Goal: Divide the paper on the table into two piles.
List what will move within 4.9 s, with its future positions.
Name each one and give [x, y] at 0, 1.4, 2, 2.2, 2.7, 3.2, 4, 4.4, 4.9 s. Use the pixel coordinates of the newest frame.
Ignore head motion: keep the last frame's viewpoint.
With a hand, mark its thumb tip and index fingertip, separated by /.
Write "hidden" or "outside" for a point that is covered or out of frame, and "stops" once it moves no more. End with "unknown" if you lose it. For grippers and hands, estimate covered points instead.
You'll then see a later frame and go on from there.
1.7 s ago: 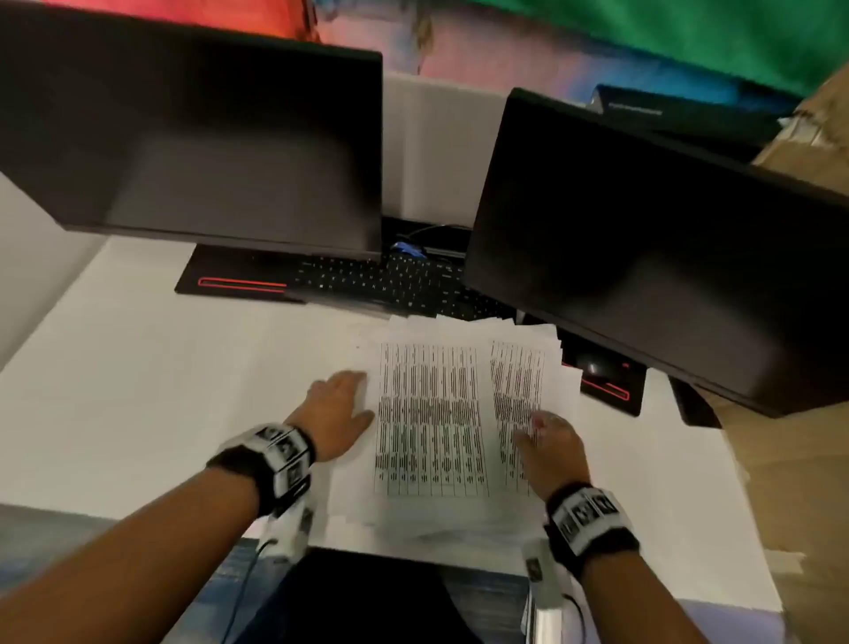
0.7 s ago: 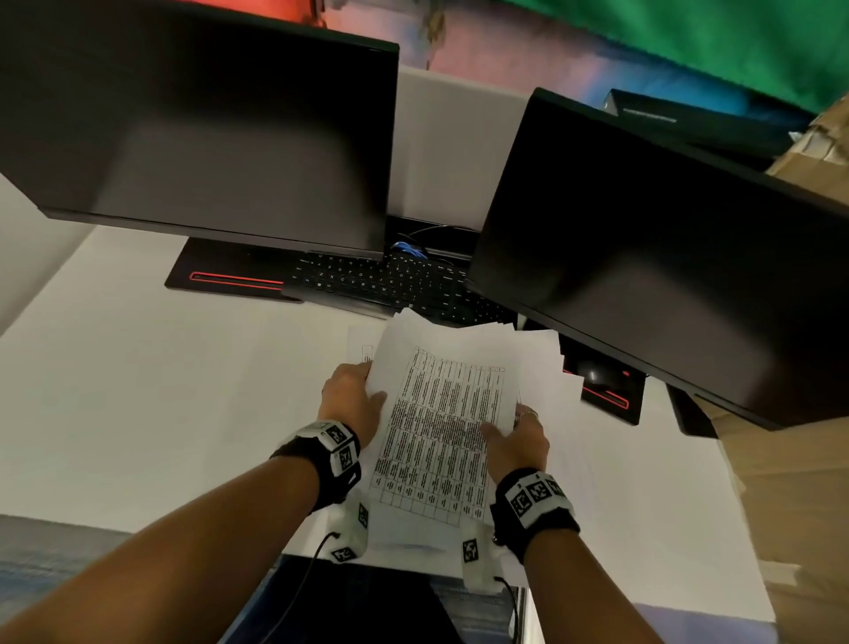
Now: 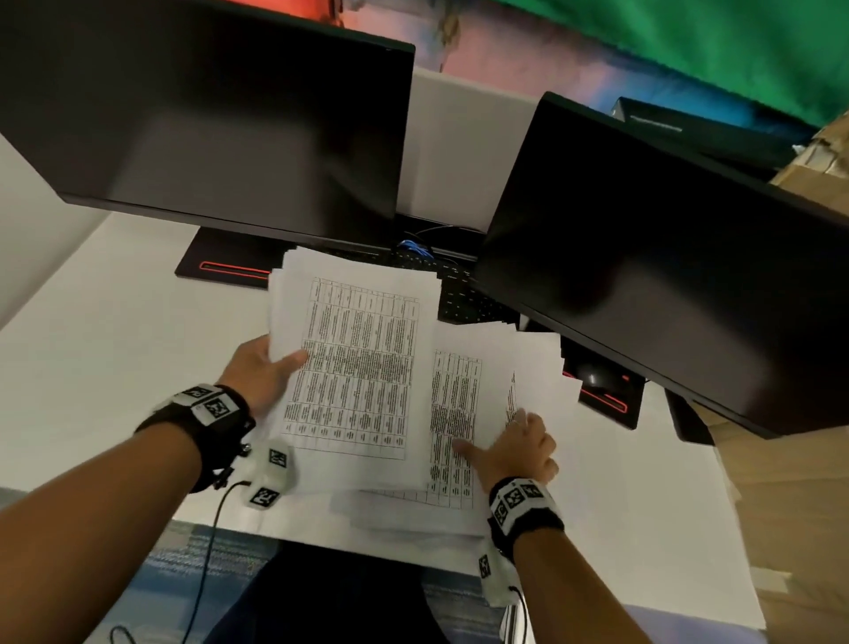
stack of printed paper sheets: [356, 369] [321, 364] [339, 394] [328, 385] [345, 390] [329, 382] [294, 355] [357, 388] [351, 390]
second pile of printed paper sheets: [478, 422] [457, 405] [512, 314] [478, 319] [471, 419] [469, 411] [439, 308] [459, 397] [459, 397]
left hand: [308, 347]/[305, 340] [271, 344]/[270, 340] [291, 367]/[293, 364] [301, 362]/[306, 366] [299, 376]/[289, 355] [284, 371]/[271, 353] [283, 347]/[291, 365] [317, 369]/[293, 376] [297, 385]/[284, 370]
right hand: [452, 441]/[524, 411] [437, 431]/[488, 421] [566, 324]/[575, 316] [523, 340]/[528, 321] [475, 426]/[539, 410] [483, 422]/[513, 422] [502, 312]/[516, 296] [415, 404]/[438, 381] [465, 422]/[528, 414]

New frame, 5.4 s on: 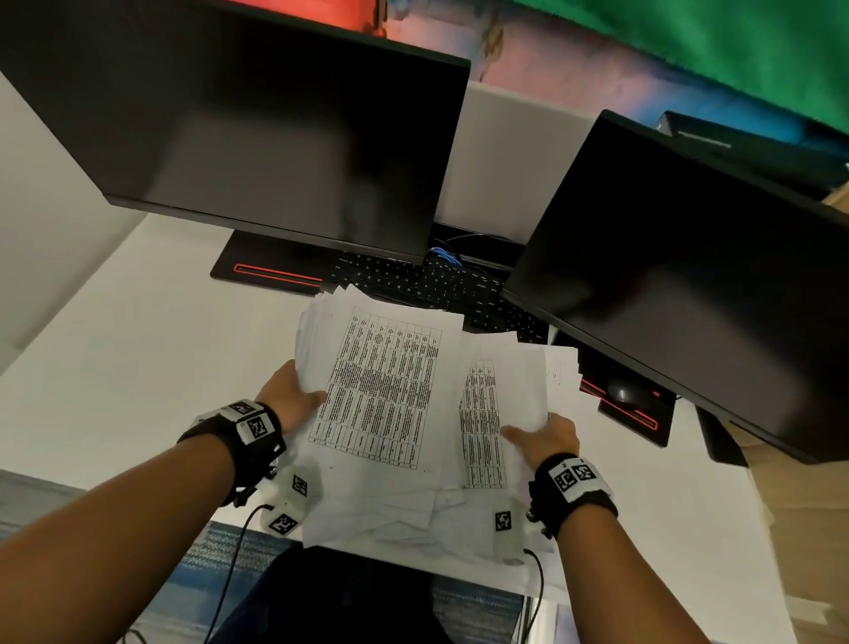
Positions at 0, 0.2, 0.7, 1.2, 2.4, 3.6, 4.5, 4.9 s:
stack of printed paper sheets: [377, 398] [375, 400] [319, 371] [393, 406] [347, 334] [357, 419] [370, 404] [356, 396]
second pile of printed paper sheets: [496, 425] [498, 396] [461, 332] [507, 401] [507, 401] [492, 436] [462, 403] [462, 403]
left hand: [325, 392]/[314, 375] [321, 396]/[312, 377] [328, 384]/[328, 384] [343, 378]/[325, 374] [293, 326]/[285, 304] [316, 397]/[303, 393] [296, 343]/[301, 378] [305, 388]/[298, 377]
right hand: [504, 427]/[533, 425] [538, 383]/[548, 379] [542, 330]/[553, 316] [450, 405]/[475, 381] [396, 342]/[416, 323] [498, 437]/[552, 437] [437, 388]/[469, 368] [494, 433]/[561, 440]

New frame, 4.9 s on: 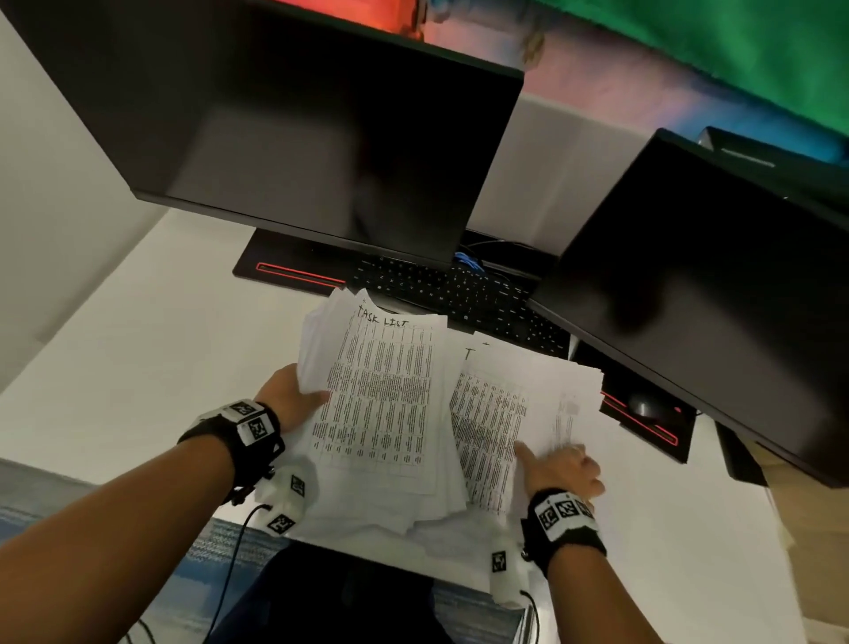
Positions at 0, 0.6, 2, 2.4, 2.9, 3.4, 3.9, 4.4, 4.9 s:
stack of printed paper sheets: [377, 401] [378, 406] [388, 410] [380, 398] [371, 304] [363, 309] [358, 312] [369, 303] [365, 406]
second pile of printed paper sheets: [511, 432] [537, 446] [463, 425] [463, 425] [463, 425] [463, 425] [463, 425] [463, 425] [512, 444]
left hand: [327, 392]/[319, 380] [326, 393]/[319, 384] [293, 337]/[310, 373] [333, 378]/[314, 363] [293, 307]/[292, 277] [315, 297]/[299, 280] [317, 305]/[278, 249] [315, 303]/[310, 317] [327, 376]/[311, 395]
right hand: [514, 443]/[580, 452] [541, 450]/[578, 459] [479, 389]/[501, 375] [439, 398]/[468, 382] [429, 326]/[459, 300] [438, 303]/[453, 300] [410, 318]/[447, 270] [505, 416]/[577, 422] [512, 453]/[576, 452]

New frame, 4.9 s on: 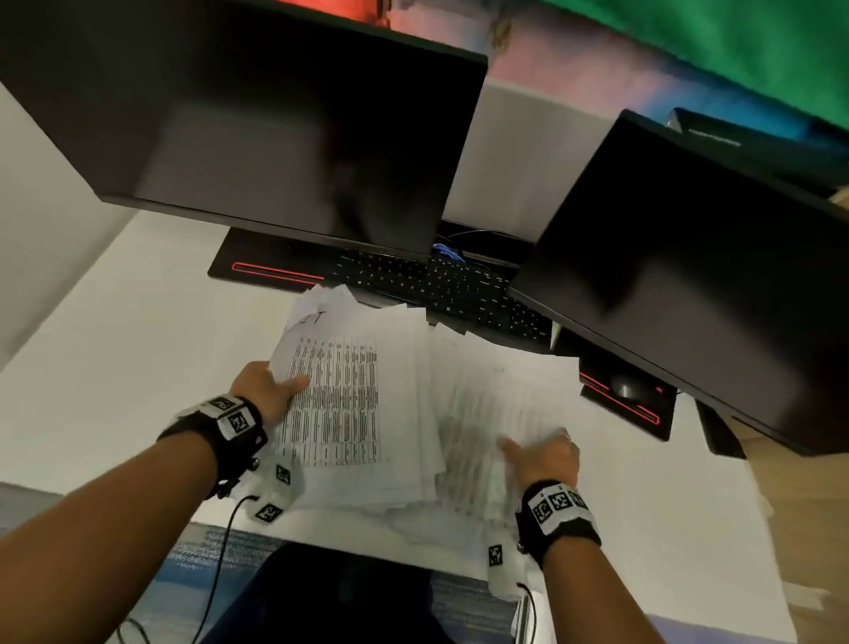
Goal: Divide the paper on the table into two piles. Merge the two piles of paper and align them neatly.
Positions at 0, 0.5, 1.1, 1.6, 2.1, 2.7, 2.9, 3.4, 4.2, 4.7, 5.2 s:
stack of printed paper sheets: [350, 402] [343, 401] [334, 397] [359, 399] [355, 403] [350, 400] [345, 403] [375, 405] [379, 399] [411, 415] [408, 418]
second pile of printed paper sheets: [494, 432] [479, 422] [498, 302] [488, 423] [488, 423] [488, 400] [534, 327] [482, 433] [550, 313] hidden hidden
left hand: [310, 374]/[295, 394] [302, 373]/[278, 398] [299, 371]/[278, 394] [301, 377]/[287, 370] [297, 376]/[282, 372] [292, 378]/[278, 372] [287, 378]/[273, 371] [298, 328]/[302, 367] [317, 386]/[302, 367] [341, 343]/[333, 358] [368, 324]/[339, 313]
right hand: [499, 441]/[562, 437] [476, 431]/[509, 435] [534, 307]/[551, 284] [482, 402]/[525, 400] [513, 427]/[564, 423] [508, 408]/[530, 404] [559, 332]/[588, 316] [477, 378]/[522, 369] [574, 296]/[600, 289] [473, 396]/[498, 392] [457, 391]/[490, 375]

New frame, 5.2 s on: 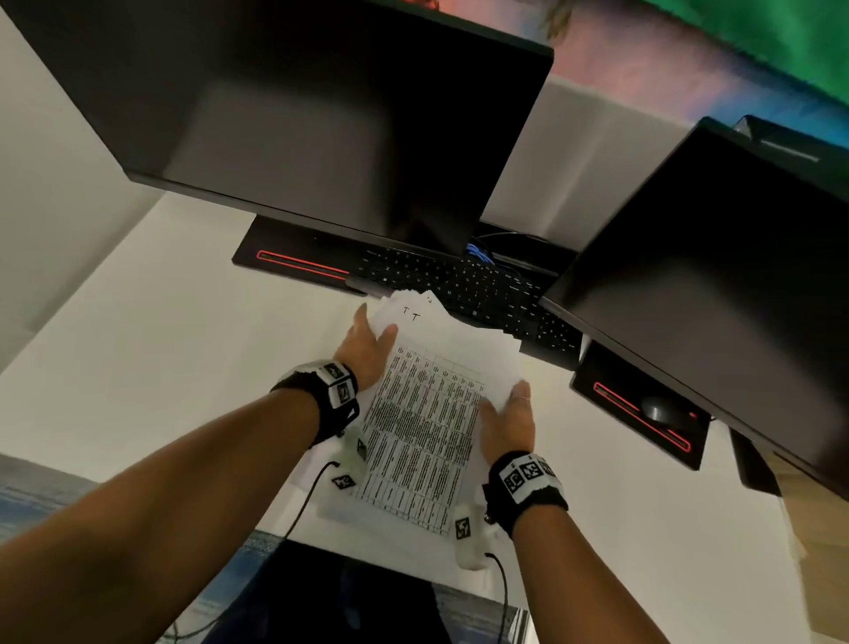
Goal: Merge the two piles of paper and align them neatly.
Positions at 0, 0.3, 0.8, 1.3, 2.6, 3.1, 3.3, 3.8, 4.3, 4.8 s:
stack of printed paper sheets: [427, 425] [422, 440] [489, 336] [473, 370] [469, 357] [470, 360] [475, 356] [476, 370] [472, 367] [479, 362]
left hand: [393, 325]/[363, 311] [394, 368]/[373, 353] [411, 276]/[411, 243] [406, 293]/[380, 260] [395, 242]/[404, 245] [423, 326]/[396, 236] [422, 308]/[417, 280] [411, 285]/[394, 260] [403, 260]/[407, 248] [402, 247]/[404, 233]
right hand: [479, 401]/[514, 386] [466, 414]/[506, 392] [546, 360]/[564, 340] [535, 376]/[590, 327] [586, 350]/[598, 328] [538, 358]/[567, 346] [554, 342]/[578, 339] [579, 354]/[592, 344] [602, 359]/[598, 344] [576, 366]/[601, 347]

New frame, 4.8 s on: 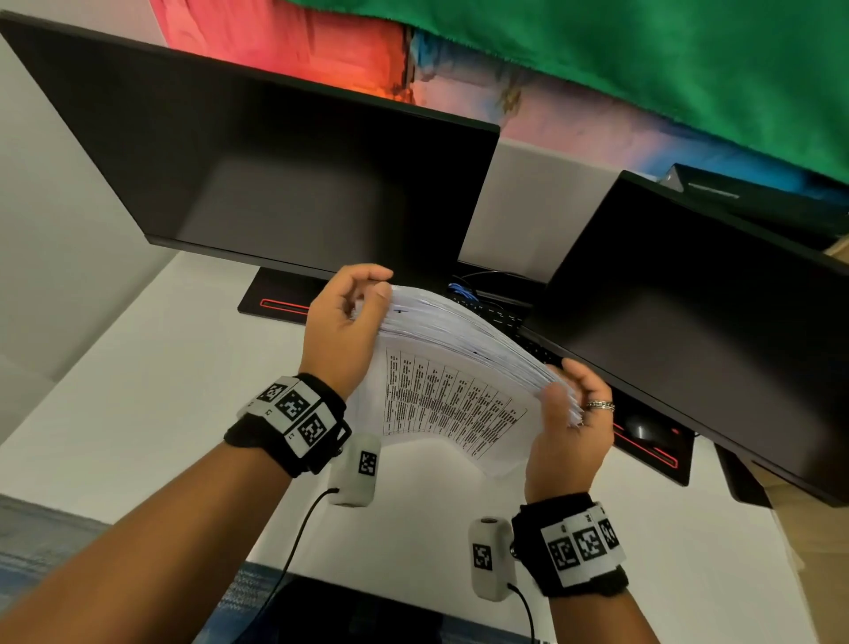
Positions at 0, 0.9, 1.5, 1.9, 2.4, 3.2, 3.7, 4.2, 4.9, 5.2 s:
stack of printed paper sheets: [458, 381] [448, 378] [458, 396] [459, 392] [459, 386] [457, 390] [435, 351] [460, 270] [468, 350] [456, 391]
left hand: [387, 286]/[388, 275] [403, 294]/[389, 259] [420, 383]/[404, 332] [391, 319]/[383, 299] [388, 298]/[397, 288] [404, 348]/[393, 313] [389, 311]/[373, 307] [368, 311]/[371, 289] [389, 325]/[385, 306] [388, 360]/[380, 348]
right hand: [541, 379]/[563, 362] [494, 403]/[536, 364] [509, 407]/[547, 373] [548, 379]/[566, 363] [570, 377]/[570, 359] [507, 386]/[526, 371] [521, 335]/[587, 294] [516, 331]/[530, 313] [535, 371]/[548, 369] [514, 403]/[530, 387]

